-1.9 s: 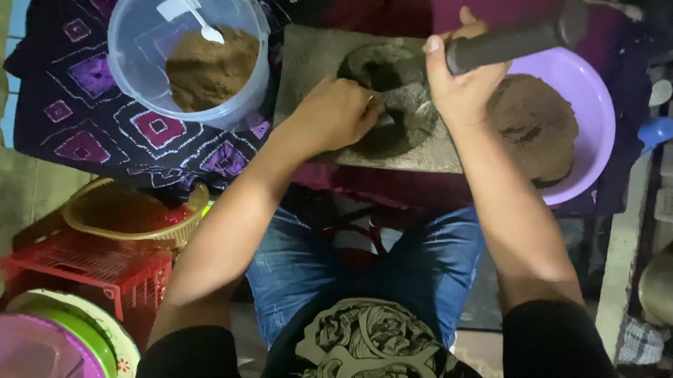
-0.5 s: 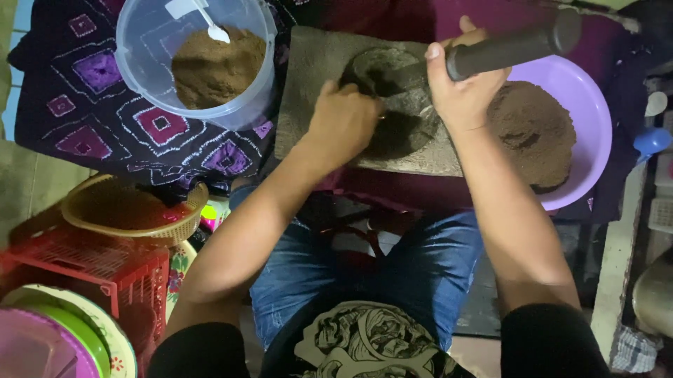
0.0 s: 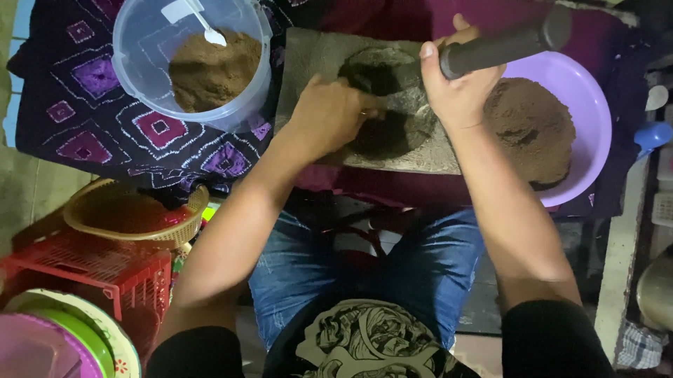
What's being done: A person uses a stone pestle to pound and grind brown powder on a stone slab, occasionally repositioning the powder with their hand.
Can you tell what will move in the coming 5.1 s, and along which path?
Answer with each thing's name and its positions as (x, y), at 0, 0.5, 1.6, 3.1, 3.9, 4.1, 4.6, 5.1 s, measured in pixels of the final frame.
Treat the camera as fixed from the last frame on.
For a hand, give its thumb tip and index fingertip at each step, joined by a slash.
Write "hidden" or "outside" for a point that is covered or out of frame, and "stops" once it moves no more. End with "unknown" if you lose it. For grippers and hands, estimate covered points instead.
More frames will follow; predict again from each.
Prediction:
dark stone pestle: (469, 57) (461, 58) (451, 67) stops
small metal spoon: (366, 113) (368, 115) (369, 100) (364, 98) (344, 93) (367, 97) (371, 101) (372, 115)
left hand: (372, 111)/(385, 109) (365, 115)/(366, 117) (349, 104)/(348, 111) (370, 108)/(366, 110) (354, 99)/(356, 102) (363, 111)/(371, 102) (368, 108)/(362, 117) (373, 113)/(386, 99)
right hand: (427, 43)/(437, 51) (420, 45)/(435, 54) (411, 54)/(432, 72) (415, 55)/(431, 68) (415, 55)/(440, 64) (414, 55)/(438, 65) (414, 56)/(437, 65) (414, 56)/(434, 69)

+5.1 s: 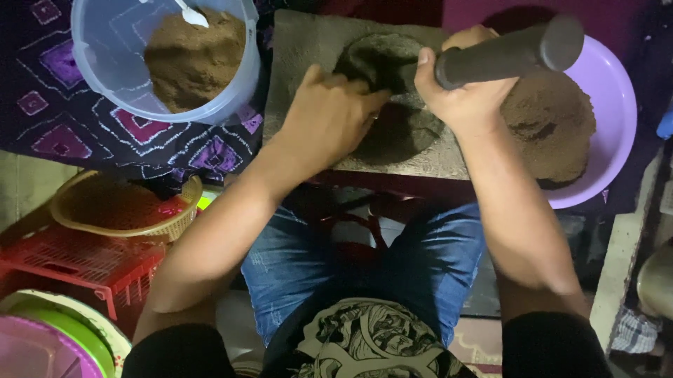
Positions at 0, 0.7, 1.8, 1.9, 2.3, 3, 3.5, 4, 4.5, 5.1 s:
dark stone pestle: (467, 65) (467, 74) (463, 75) (463, 76) (472, 79) (470, 76) (470, 77) (470, 75) (445, 57) (451, 71)
small metal spoon: (373, 116) (374, 102) (373, 127) (374, 123) (362, 102) (367, 115) (376, 106) (364, 104) (343, 72) (329, 55)
left hand: (375, 113)/(390, 97) (364, 114)/(360, 115) (354, 120)/(367, 126) (356, 120)/(385, 116) (346, 91)/(346, 105) (348, 113)/(350, 127) (358, 99)/(367, 104) (348, 108)/(369, 91) (344, 76)/(334, 92) (337, 59)/(332, 61)
right hand: (423, 48)/(446, 64) (423, 57)/(444, 65) (419, 58)/(442, 64) (419, 59)/(442, 65) (428, 59)/(448, 65) (428, 56)/(450, 54) (430, 56)/(449, 57) (428, 55)/(450, 60) (401, 55)/(423, 59) (420, 42)/(443, 73)

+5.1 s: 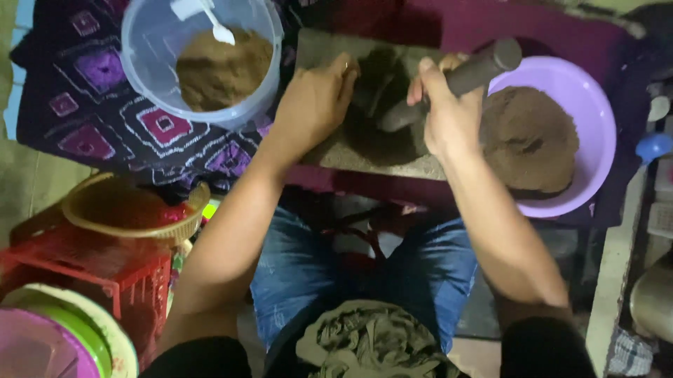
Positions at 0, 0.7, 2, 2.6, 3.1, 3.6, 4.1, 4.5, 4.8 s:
dark stone pestle: (450, 86) (452, 102) (413, 107) (421, 106) (420, 109) (420, 114) (449, 117) (439, 117) (420, 110)
small metal spoon: (347, 69) (355, 94) (359, 102) stops
right hand: (425, 61)/(443, 88) (421, 77)/(428, 109) (383, 91)/(391, 120) (394, 85)/(398, 115) (391, 90)/(395, 118) (388, 97)/(393, 124) (416, 93)/(414, 125) (408, 92)/(410, 119) (389, 93)/(394, 117)

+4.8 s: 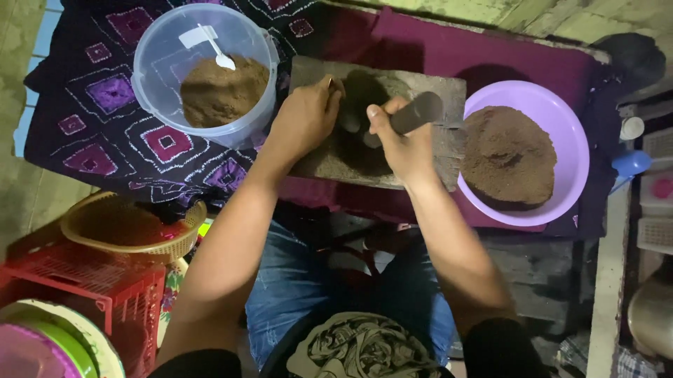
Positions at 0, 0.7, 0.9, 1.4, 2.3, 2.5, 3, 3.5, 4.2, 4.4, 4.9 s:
dark stone pestle: (402, 122) (407, 121) (426, 130) (418, 128) (408, 122) (412, 124) (410, 119) (405, 122) (412, 123) (434, 129) (417, 136)
right hand: (374, 106)/(380, 129) (382, 107)/(388, 128) (397, 106)/(403, 134) (389, 110)/(400, 120) (378, 109)/(390, 118) (383, 109)/(392, 122) (387, 104)/(394, 116) (379, 105)/(384, 128) (385, 107)/(398, 117) (405, 103)/(415, 129) (386, 116)/(391, 142)

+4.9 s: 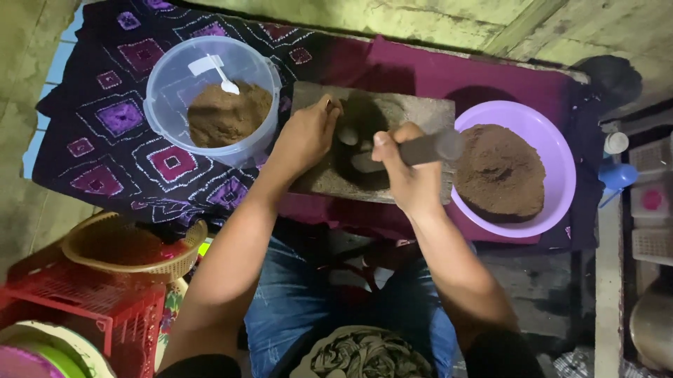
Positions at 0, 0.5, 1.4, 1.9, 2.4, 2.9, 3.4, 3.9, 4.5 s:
right hand: (381, 134)/(386, 157) (383, 135)/(388, 160) (369, 138)/(378, 156) (371, 143)/(376, 161) (383, 136)/(387, 155) (389, 136)/(401, 146) (392, 127)/(406, 148) (384, 122)/(389, 139) (382, 121)/(393, 134)

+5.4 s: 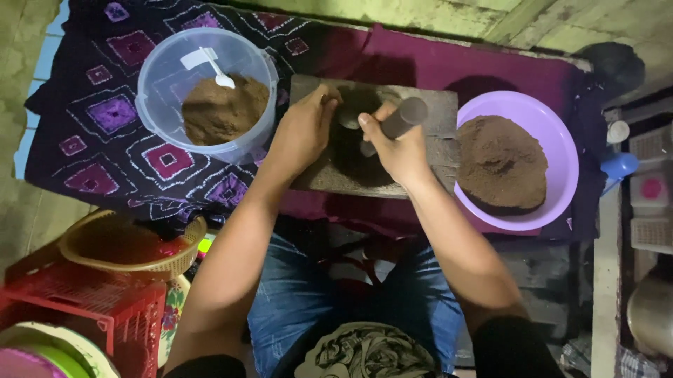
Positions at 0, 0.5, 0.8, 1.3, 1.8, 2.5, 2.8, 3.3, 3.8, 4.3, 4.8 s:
dark stone pestle: (393, 126) (400, 130) (421, 139) (410, 137) (399, 140) (405, 133) (392, 128) (396, 117) (427, 131) (415, 128) (410, 125)
right hand: (362, 116)/(371, 134) (372, 121)/(386, 133) (391, 118)/(399, 139) (383, 125)/(393, 140) (370, 126)/(376, 144) (374, 115)/(386, 137) (363, 117)/(373, 137) (370, 132)/(381, 126) (390, 127)/(401, 124) (380, 128)/(396, 132) (381, 126)/(397, 129)

